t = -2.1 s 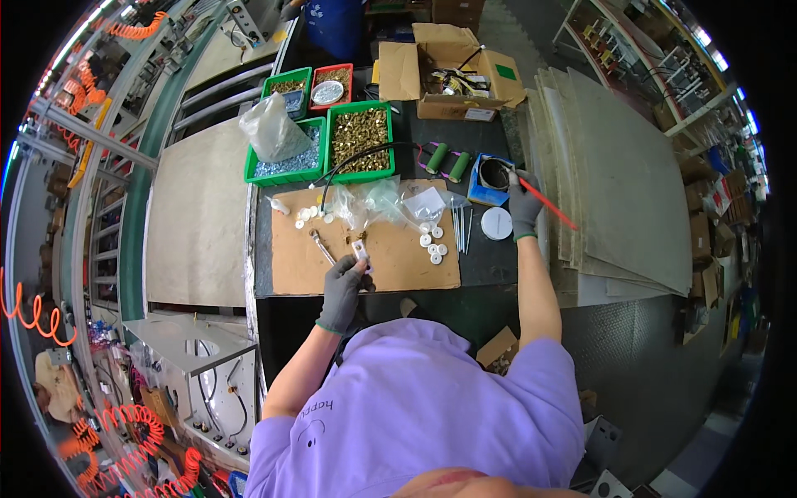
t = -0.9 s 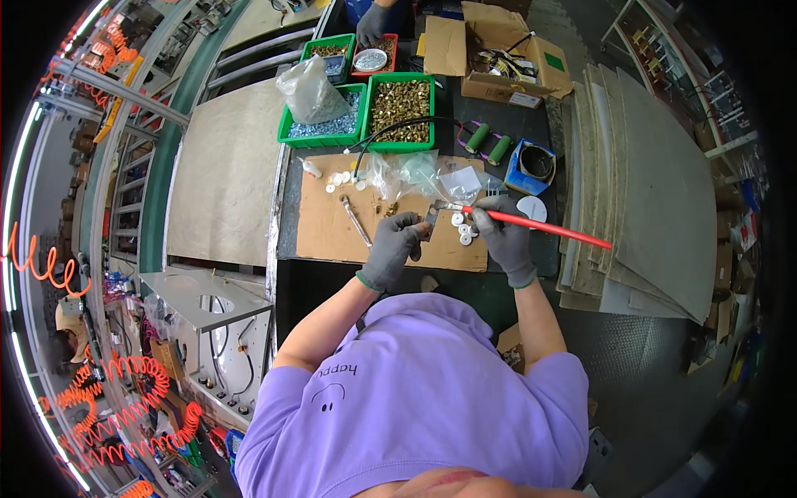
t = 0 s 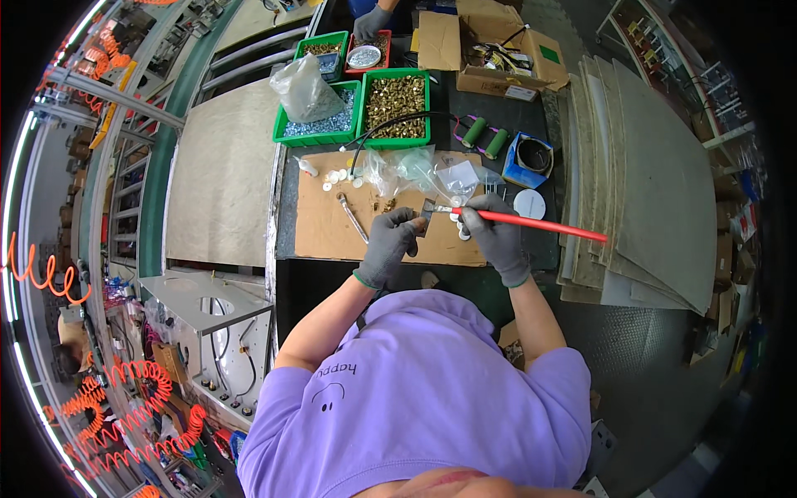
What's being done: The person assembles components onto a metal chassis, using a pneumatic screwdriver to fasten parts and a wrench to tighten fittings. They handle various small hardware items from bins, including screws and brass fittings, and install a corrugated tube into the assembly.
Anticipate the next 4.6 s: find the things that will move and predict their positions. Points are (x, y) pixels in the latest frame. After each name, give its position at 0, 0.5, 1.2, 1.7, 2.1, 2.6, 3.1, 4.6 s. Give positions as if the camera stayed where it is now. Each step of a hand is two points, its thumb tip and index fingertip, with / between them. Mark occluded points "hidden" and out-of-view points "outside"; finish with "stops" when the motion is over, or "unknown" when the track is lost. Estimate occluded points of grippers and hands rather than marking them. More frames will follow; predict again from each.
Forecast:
red-handled brush: (522, 222) (570, 201) (557, 179) (519, 225) (499, 231) (499, 229) (500, 230) (581, 191)
small flat metal plate: (426, 213) (419, 211) (398, 212) (405, 202) (406, 210) (406, 212) (400, 211) (412, 221)
left hand: (422, 220)/(423, 230) (415, 218)/(419, 226) (394, 212)/(399, 220) (400, 201)/(403, 208) (398, 207)/(400, 215) (399, 209)/(401, 215) (394, 207)/(395, 217) (405, 217)/(404, 228)
right hand: (466, 214)/(466, 213) (526, 178)/(530, 177) (545, 162)/(546, 153) (476, 214)/(475, 211) (450, 224)/(452, 221) (448, 220)/(451, 218) (451, 224)/(452, 222) (551, 166)/(551, 163)

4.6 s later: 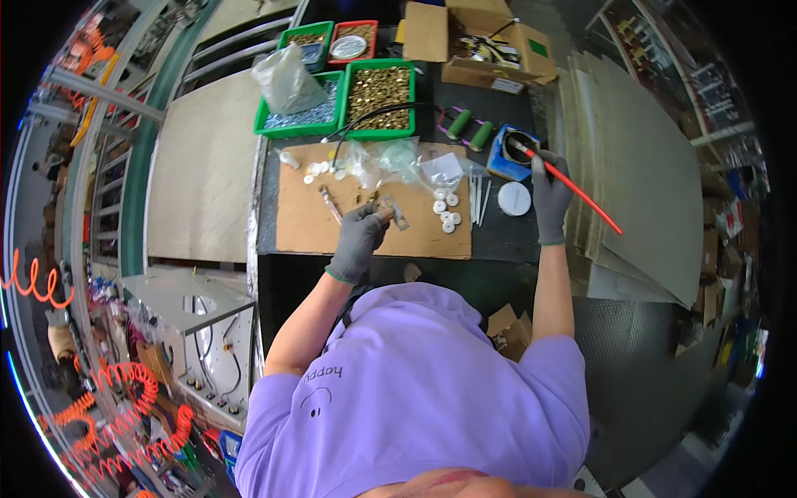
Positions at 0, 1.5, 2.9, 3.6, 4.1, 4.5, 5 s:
red-handled brush: (568, 184) (509, 118) hidden hidden hidden hidden hidden
small flat metal plate: (396, 214) (358, 243) (188, 388) (191, 383) (187, 375) stops
left hand: (388, 209)/(387, 221) (351, 243)/(357, 251) (191, 393)/(184, 388) (191, 380)/(185, 378) stops
right hand: (538, 159)/(538, 156) (515, 138)/(513, 122) (161, 355)/(161, 353) (154, 348)/(151, 346) (167, 348)/(167, 345) (168, 352)/(168, 349) (169, 354)/(169, 350)

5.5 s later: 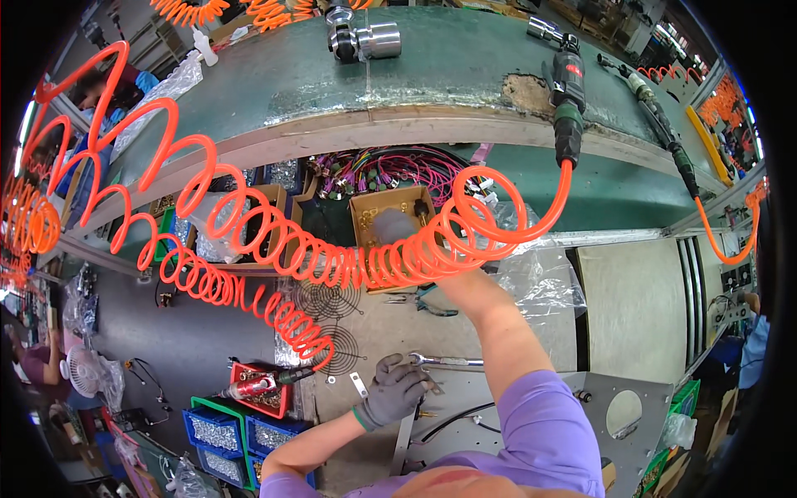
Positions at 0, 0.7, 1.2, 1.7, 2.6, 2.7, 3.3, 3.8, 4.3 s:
small brass nut: hidden (473, 397) (440, 407) (440, 402) (424, 402) (417, 401) (429, 405) (432, 405) (457, 406)
right hand: (382, 228)/(387, 222) (473, 401)/(471, 394) (442, 412)/(441, 402) (444, 404)/(444, 396) (432, 394)/(435, 393) (422, 400)/(428, 399) (445, 406)/(431, 396) (447, 407)/(438, 402) (458, 409)/(453, 395)

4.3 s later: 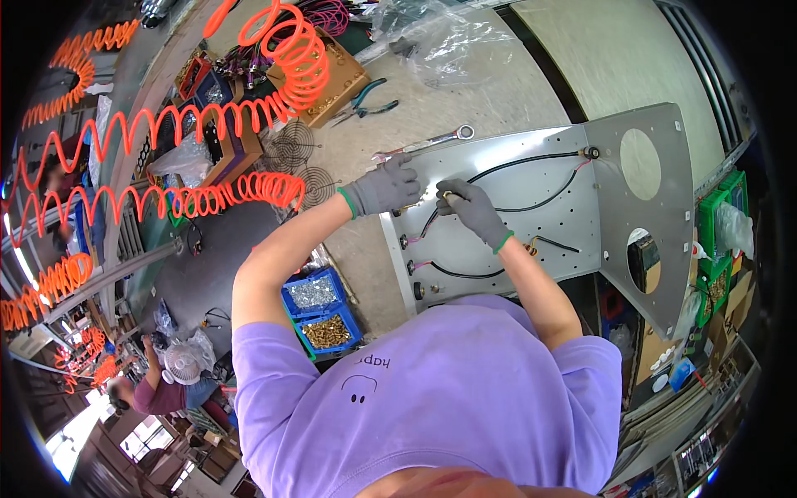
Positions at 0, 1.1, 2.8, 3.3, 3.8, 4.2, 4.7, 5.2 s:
small brass nut: (447, 194) hidden (415, 200) (408, 194) hidden hidden hidden hidden
left hand: (406, 198)/(412, 197) (396, 202)/(398, 200) (340, 253)/(339, 245) (364, 326)/(361, 319) (328, 362)/(325, 357) (275, 416)/(273, 415) (299, 407)/(300, 409) (297, 403)/(307, 404)
right hand: (448, 196)/(439, 185) (436, 198)/(434, 191) (423, 201)/(416, 193) (409, 191)/(407, 190) (424, 172)/(425, 176) (443, 160)/(440, 159) (446, 163)/(454, 176) (448, 144)/(468, 138)

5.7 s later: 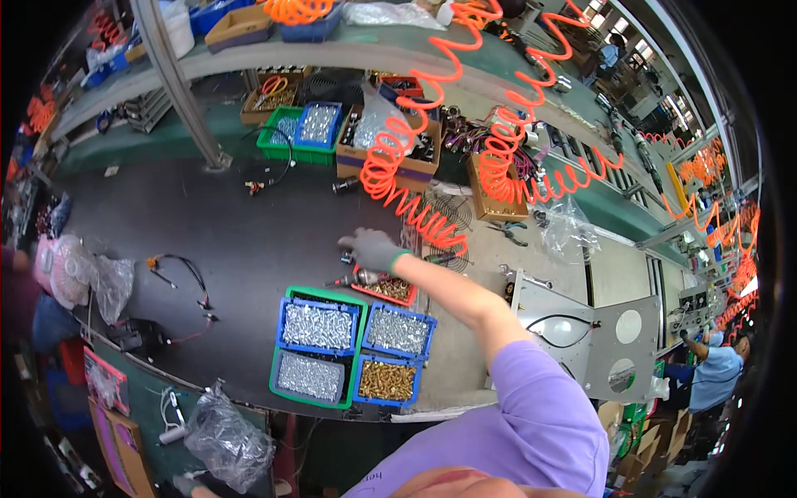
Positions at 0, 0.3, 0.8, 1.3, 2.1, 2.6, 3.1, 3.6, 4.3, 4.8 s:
finned metal tube with wires: hidden hidden (191, 404) (516, 315) (561, 345) (553, 359) (542, 339) (539, 338) (524, 340) (508, 331)
small silver fitting: (346, 258) (361, 252) (394, 238) (545, 301) (570, 296) (567, 305) (564, 312) (553, 305) (519, 309) hidden
left hand: (172, 465)/(176, 464) (157, 493)/(156, 495) (199, 410)/(207, 400) (519, 331)/(512, 310) (563, 331)/(576, 329) (560, 351)/(553, 339) (554, 327)/(545, 325) (545, 326)/(536, 322) (542, 334)/(529, 327) (532, 327)/(514, 312)
right hand: (355, 253)/(346, 245) (341, 260)/(338, 256) (391, 238)/(386, 232) (549, 307)/(540, 294) (576, 299)/(568, 291) (559, 335)/(549, 330) (574, 312)/(569, 306) (563, 308)/(559, 300) (525, 312)/(518, 308) (493, 307)/(488, 304)

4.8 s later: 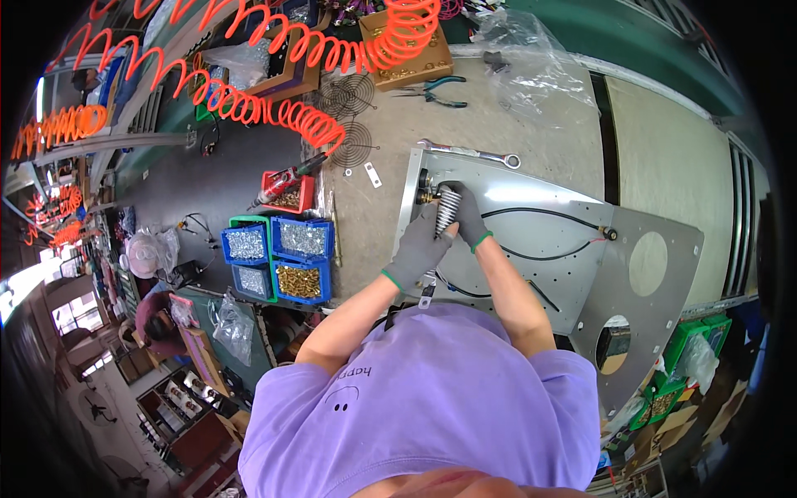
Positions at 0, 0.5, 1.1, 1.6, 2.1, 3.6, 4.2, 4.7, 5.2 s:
finned metal tube with wires: (442, 225) (444, 218) (440, 218) (441, 215) (419, 220) (411, 211) (412, 212) (408, 215) (406, 214)
left hand: (455, 226)/(437, 202) (454, 223)/(434, 195) (450, 221)/(431, 196) (452, 219)/(429, 193) (430, 205)/(425, 195) (427, 203)/(424, 196) stops
right hand: (442, 190)/(438, 185) (444, 184)/(440, 181) (443, 195)/(440, 180) (446, 192)/(438, 177) (438, 184)/(439, 179) (430, 183)/(430, 177) (430, 179)/(430, 177) (427, 176)/(427, 174) (426, 171)/(429, 180)

